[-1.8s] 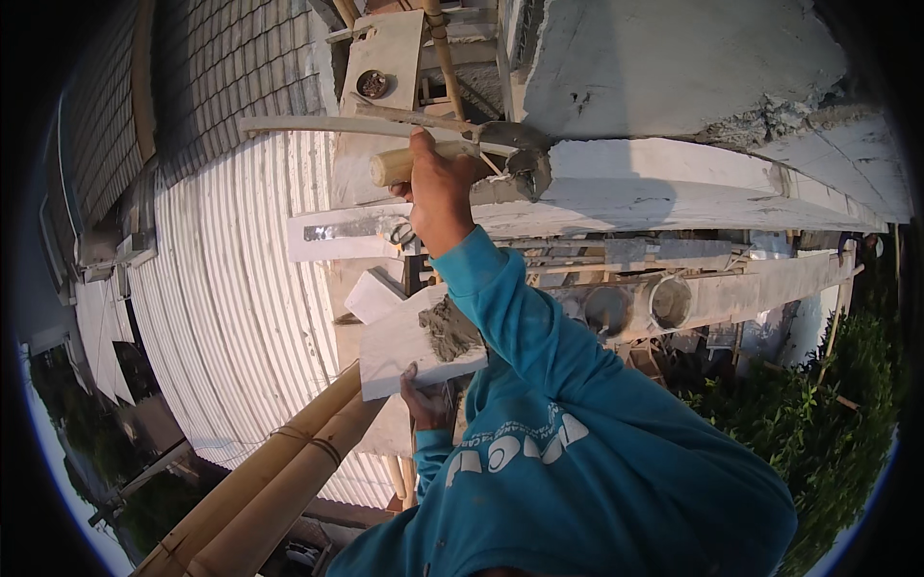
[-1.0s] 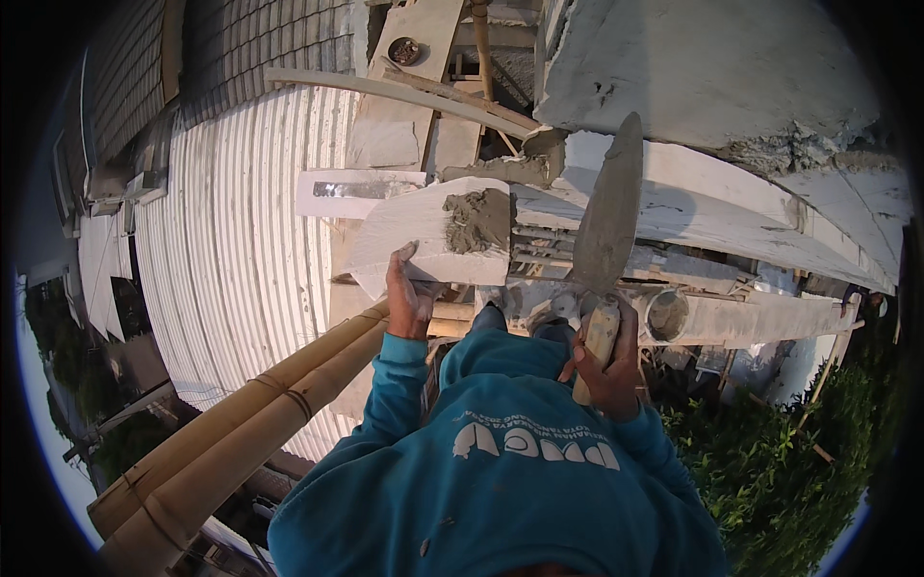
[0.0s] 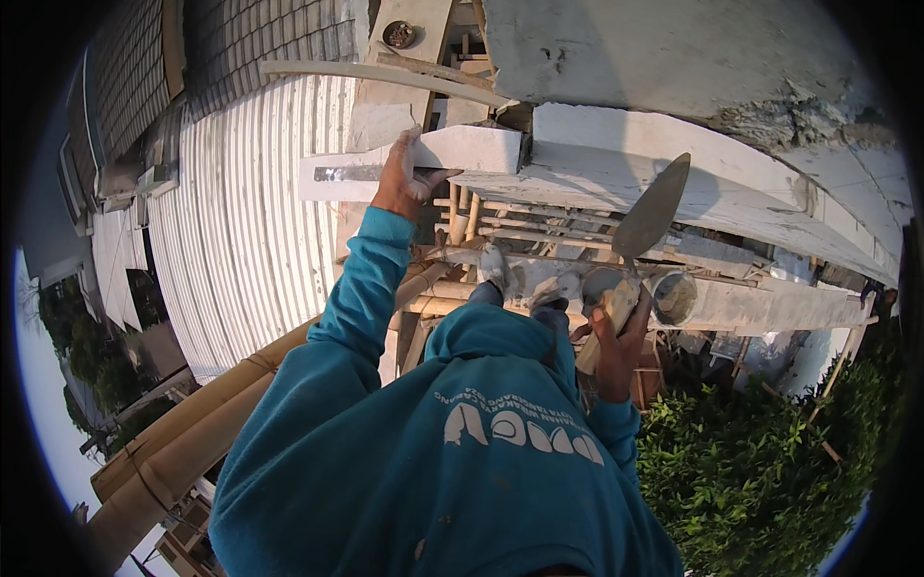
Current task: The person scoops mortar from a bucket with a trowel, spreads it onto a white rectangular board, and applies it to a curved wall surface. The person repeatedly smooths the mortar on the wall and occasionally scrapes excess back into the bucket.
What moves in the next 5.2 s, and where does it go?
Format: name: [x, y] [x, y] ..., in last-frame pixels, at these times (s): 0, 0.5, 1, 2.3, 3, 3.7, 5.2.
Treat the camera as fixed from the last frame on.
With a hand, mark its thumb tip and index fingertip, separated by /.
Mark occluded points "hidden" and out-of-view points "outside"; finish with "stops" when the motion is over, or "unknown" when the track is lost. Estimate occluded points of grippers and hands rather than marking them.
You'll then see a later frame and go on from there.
pointed trowel with wooden handle: [638, 235] [651, 226] [616, 186] [585, 201] [439, 252] [430, 261] [608, 229]
white wedge-shaped block: [450, 150] [451, 132] [460, 130] [457, 131] [456, 127] [464, 128] [460, 137]
left hand: [414, 128]/[423, 132] [414, 105]/[427, 113] [425, 100]/[440, 107] [498, 143]/[482, 95] [483, 146]/[482, 96] [484, 150]/[484, 98] [490, 140]/[497, 93]
right hand: [601, 308]/[628, 278] [612, 301]/[640, 269] [582, 268]/[616, 232] [590, 261]/[610, 237] [484, 239]/[471, 234] [460, 236]/[451, 233] [624, 269]/[630, 246]

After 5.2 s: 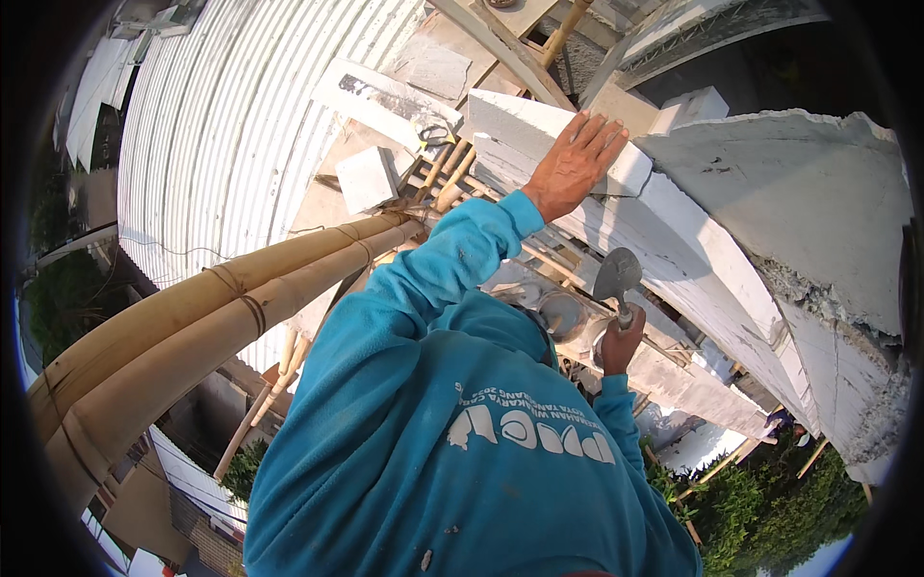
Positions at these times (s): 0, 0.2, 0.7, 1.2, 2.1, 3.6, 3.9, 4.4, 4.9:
pointed trowel with wooden handle: [618, 281] [679, 244] [698, 231] [599, 249] [634, 254] [661, 270] [710, 248] [693, 281] [635, 396]
white wedge-shaped block: [563, 144] [566, 145] [563, 144] [563, 139] [566, 136] [563, 137] [562, 138] [561, 147] [590, 143]
right hand: [615, 320]/[630, 305] [661, 301]/[680, 288] [699, 292]/[713, 271] [606, 288]/[618, 273] [643, 298]/[657, 284] [655, 325]/[674, 305] [700, 301]/[718, 282] [673, 315]/[687, 307] [613, 398]/[628, 404]

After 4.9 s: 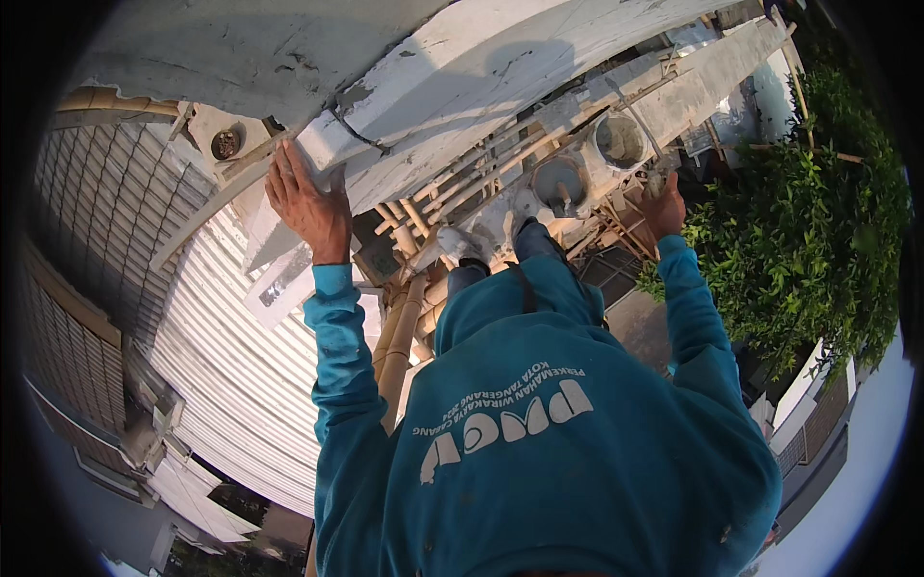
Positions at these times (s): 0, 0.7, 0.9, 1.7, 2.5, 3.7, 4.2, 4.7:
pointed trowel with wooden handle: [657, 163] [647, 197] [640, 177] [621, 163] [630, 163] [480, 21] [425, 79] [516, 49]
white wedge-shaped block: [306, 170] [303, 194] stops
left hand: [340, 169]/[289, 138] [285, 204]/[237, 179] [260, 218]/[215, 199] [260, 208]/[221, 218] [284, 206]/[235, 182] [414, 250]/[373, 242] [407, 242]/[378, 231] [409, 254]/[383, 245]
right hand: [646, 190]/[663, 175] [652, 213]/[657, 207] [649, 192]/[652, 188] [620, 170]/[623, 169] [635, 181]/[638, 185] [541, 46]/[524, 24] [522, 100]/[496, 66] [577, 53]/[583, 56]

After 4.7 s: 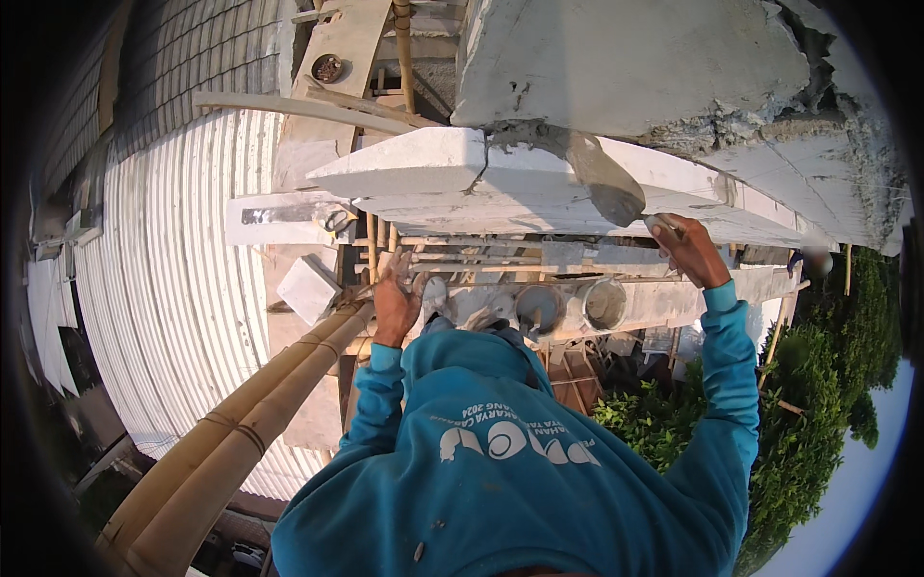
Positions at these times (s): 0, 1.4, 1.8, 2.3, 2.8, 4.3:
pointed trowel with wooden handle: [619, 198] [581, 187] [622, 204] [625, 205] [644, 289] [595, 326]
left hand: [425, 277]/[410, 254] [342, 190]/[310, 183] [341, 186]/[312, 178] [338, 190]/[305, 180] [348, 252]/[318, 238] [371, 346]/[363, 336]
right hand: [655, 228]/[653, 231] [621, 234]/[627, 208] [651, 244]/[653, 232] [648, 244]/[654, 222] [641, 339]/[647, 328] [586, 342]/[590, 344]

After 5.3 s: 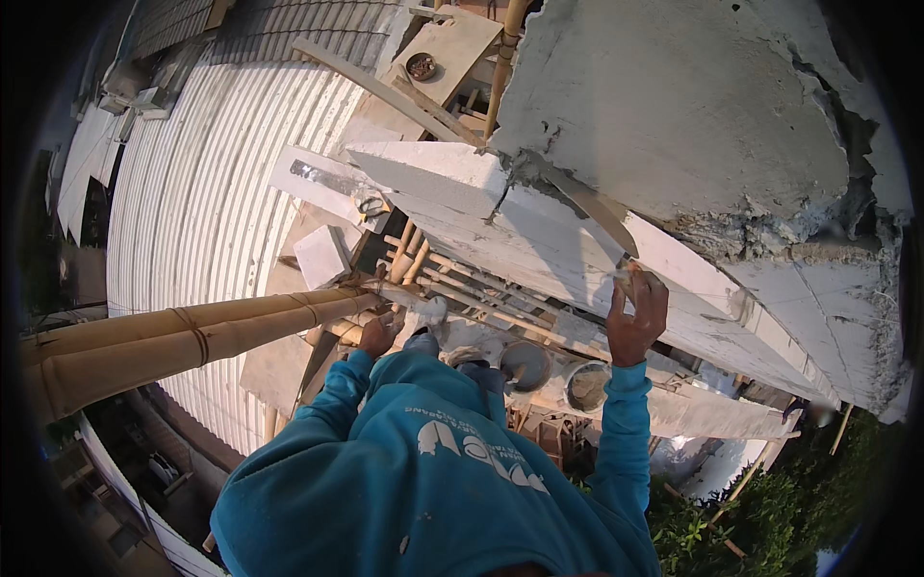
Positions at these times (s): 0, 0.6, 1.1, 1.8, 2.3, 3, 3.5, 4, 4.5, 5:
pointed trowel with wooden handle: [614, 231] [512, 258] [545, 257] [634, 297] [666, 277] [662, 293] [656, 290] [630, 292] [674, 277] [622, 250]
left hand: [402, 326]/[393, 314] [411, 307]/[403, 296] [399, 299]/[395, 290] [396, 300]/[393, 289] [389, 287]/[387, 281] [406, 290]/[407, 280] [403, 295]/[402, 289] [417, 272]/[418, 264] [388, 270]/[390, 262] [391, 256]/[394, 249]
right hand: [620, 285]/[633, 265] [527, 330]/[546, 302] [577, 305]/[569, 304] [648, 348]/[652, 333] [639, 316]/[623, 297] [647, 332]/[633, 328] [631, 325]/[643, 322] [635, 333]/[631, 341] [673, 312]/[649, 305] [620, 298]/[591, 285]

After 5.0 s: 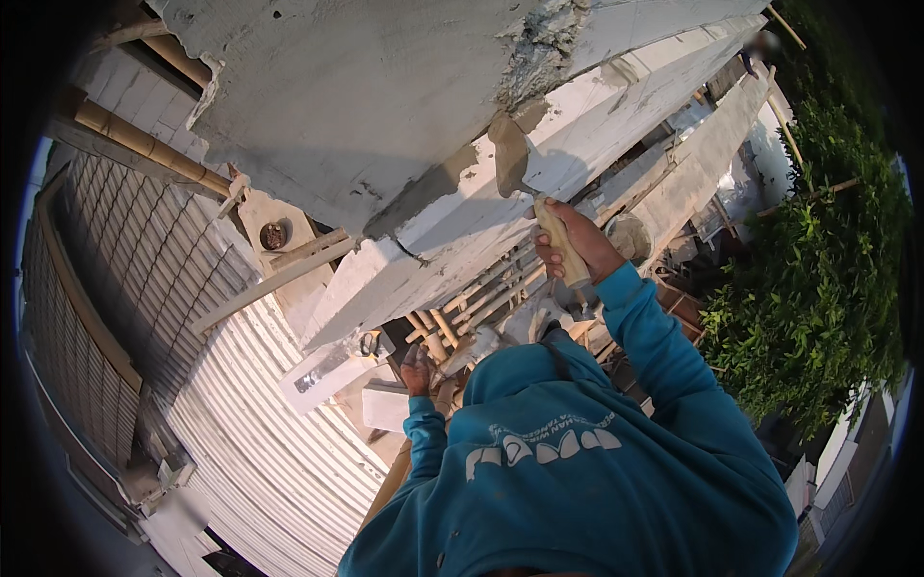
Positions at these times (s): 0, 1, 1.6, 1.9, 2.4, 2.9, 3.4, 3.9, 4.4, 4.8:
pointed trowel with wooden handle: [511, 172] [504, 144] [546, 116] [550, 126] [513, 181] [644, 193] [618, 106] [651, 98] [706, 125] [593, 201]
left hand: [419, 351]/[415, 344] [420, 347]/[412, 343] [412, 364]/[408, 361] [409, 373]/[407, 369] [421, 347]/[414, 341] [429, 344]/[419, 339] [447, 344]/[437, 340] [449, 339]/[441, 334] [446, 335]/[438, 333] [435, 338]/[428, 333]
right hand: [550, 198]/[527, 215] [504, 133]/[499, 139] [561, 128]/[528, 125] [550, 155]/[516, 163] [527, 219]/[494, 241] [678, 241]/[685, 221] [674, 117]/[660, 102] [690, 117]/[686, 105] [726, 168]/[735, 154] [636, 242]/[628, 235]

